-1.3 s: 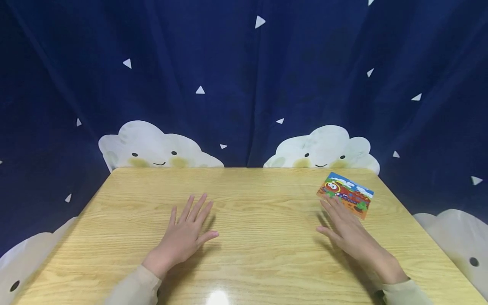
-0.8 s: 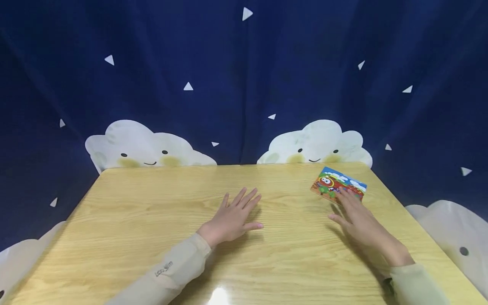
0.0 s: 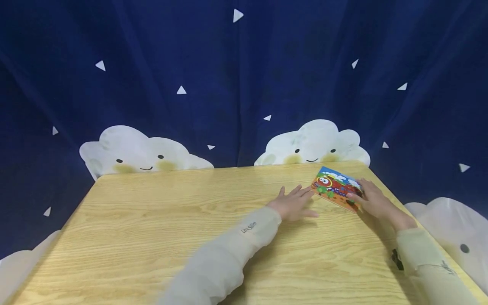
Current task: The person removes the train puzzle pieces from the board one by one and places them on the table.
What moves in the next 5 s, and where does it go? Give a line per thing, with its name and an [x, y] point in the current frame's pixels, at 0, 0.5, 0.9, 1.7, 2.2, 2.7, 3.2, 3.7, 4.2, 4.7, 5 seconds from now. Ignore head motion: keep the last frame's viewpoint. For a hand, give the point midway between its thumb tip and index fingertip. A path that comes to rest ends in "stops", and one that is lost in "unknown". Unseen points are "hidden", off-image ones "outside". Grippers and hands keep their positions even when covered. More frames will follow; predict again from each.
train puzzle board: [337, 188] [338, 188] [337, 188] [332, 189] [318, 192] [302, 197] [290, 204] [275, 213] [261, 223] [251, 234] [249, 236]
puzzle piece with cloud and red train roof: [354, 185] [354, 185] [353, 184] [347, 184] [333, 187] [316, 190] [302, 195] [285, 200] [271, 208] [261, 216] [259, 218]
puzzle piece with sky, clouds and green hill: [342, 180] [341, 180] [341, 179] [335, 180] [320, 183] [303, 187] [289, 192] [273, 199] [258, 208] [248, 216] [246, 218]
puzzle piece with sky and yellow chimney: [328, 173] [328, 173] [328, 173] [322, 175] [307, 178] [290, 183] [275, 190] [259, 199] [244, 209] [233, 218] [231, 220]
puzzle piece with red carriage and blue windows: [349, 192] [349, 193] [348, 192] [344, 193] [331, 196] [314, 199] [302, 204] [287, 211] [273, 220] [263, 229] [262, 232]
puzzle piece with red train body and blue wheels: [336, 188] [337, 188] [336, 188] [331, 189] [318, 192] [301, 197] [289, 204] [273, 213] [259, 223] [250, 232] [248, 235]
right hand: [352, 187] [355, 187] [356, 188] [350, 189] [337, 192] [320, 195] [307, 200] [292, 206] [279, 214] [269, 222] [267, 225]

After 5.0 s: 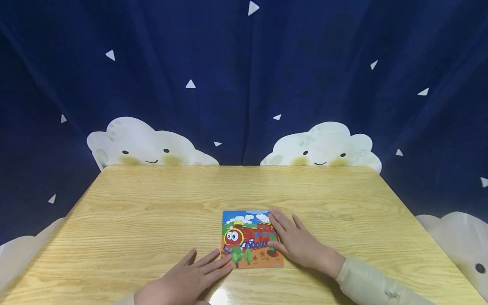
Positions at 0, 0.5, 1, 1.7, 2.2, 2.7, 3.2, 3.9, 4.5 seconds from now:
puzzle piece with cloud and red train roof: [263, 220] [264, 220] [265, 220] [265, 220] [264, 220] [274, 215] [324, 215] [347, 218] [347, 218]
left hand: [230, 284] [230, 284] [244, 264] [266, 249] stops
right hand: [271, 228] [271, 228] [270, 221] [270, 221] [269, 218] [278, 212] [327, 213] [350, 217] [350, 213]

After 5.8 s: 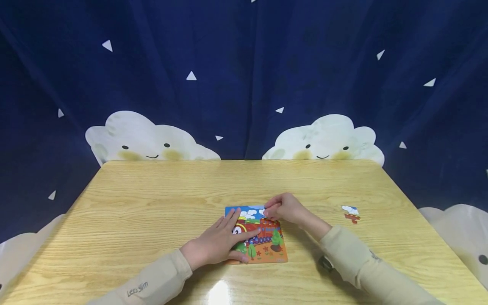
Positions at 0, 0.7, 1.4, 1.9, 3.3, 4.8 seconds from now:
puzzle piece with sky, clouds and green hill: [253, 214] [252, 214] [273, 208] [309, 205] [326, 211] [328, 210]
right hand: [266, 210] [259, 212] [279, 205] [313, 203] [331, 208] [247, 209]

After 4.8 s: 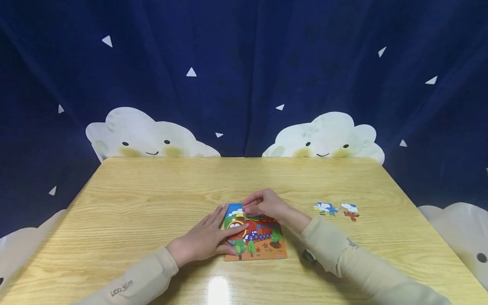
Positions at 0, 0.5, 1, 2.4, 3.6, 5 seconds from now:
puzzle piece with sky and yellow chimney: [237, 213] [237, 213] [238, 211] [276, 201] [305, 207] [306, 206]
right hand: [246, 206] [242, 208] [238, 211] [279, 198] [307, 205] [273, 224]

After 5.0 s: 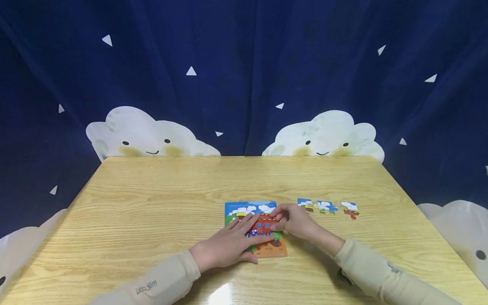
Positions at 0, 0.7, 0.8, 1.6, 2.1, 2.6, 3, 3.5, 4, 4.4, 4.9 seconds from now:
puzzle piece with red carriage and blue windows: [270, 226] [270, 226] [270, 226] [273, 224] [300, 221] [325, 224] [347, 227] [355, 226] stops
right hand: [273, 223] [275, 224] [275, 223] [278, 217] [304, 216] [330, 220] [352, 224] [360, 222] [360, 220] [337, 211] [280, 215]

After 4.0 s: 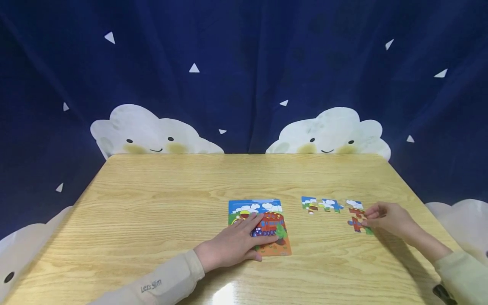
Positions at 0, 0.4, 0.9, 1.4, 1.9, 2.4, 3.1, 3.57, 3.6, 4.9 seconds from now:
puzzle piece with red train body and blue wheels: [259, 228] [259, 228] [259, 228] [259, 228] [258, 224] [260, 226] [271, 222] [312, 220] [315, 220] [335, 224]
left hand: [273, 247] [273, 247] [261, 248] stops
right hand: [365, 219] [342, 210] [283, 213] [266, 215] [263, 215] [257, 215] [272, 211] [312, 210] [315, 211] [337, 219]

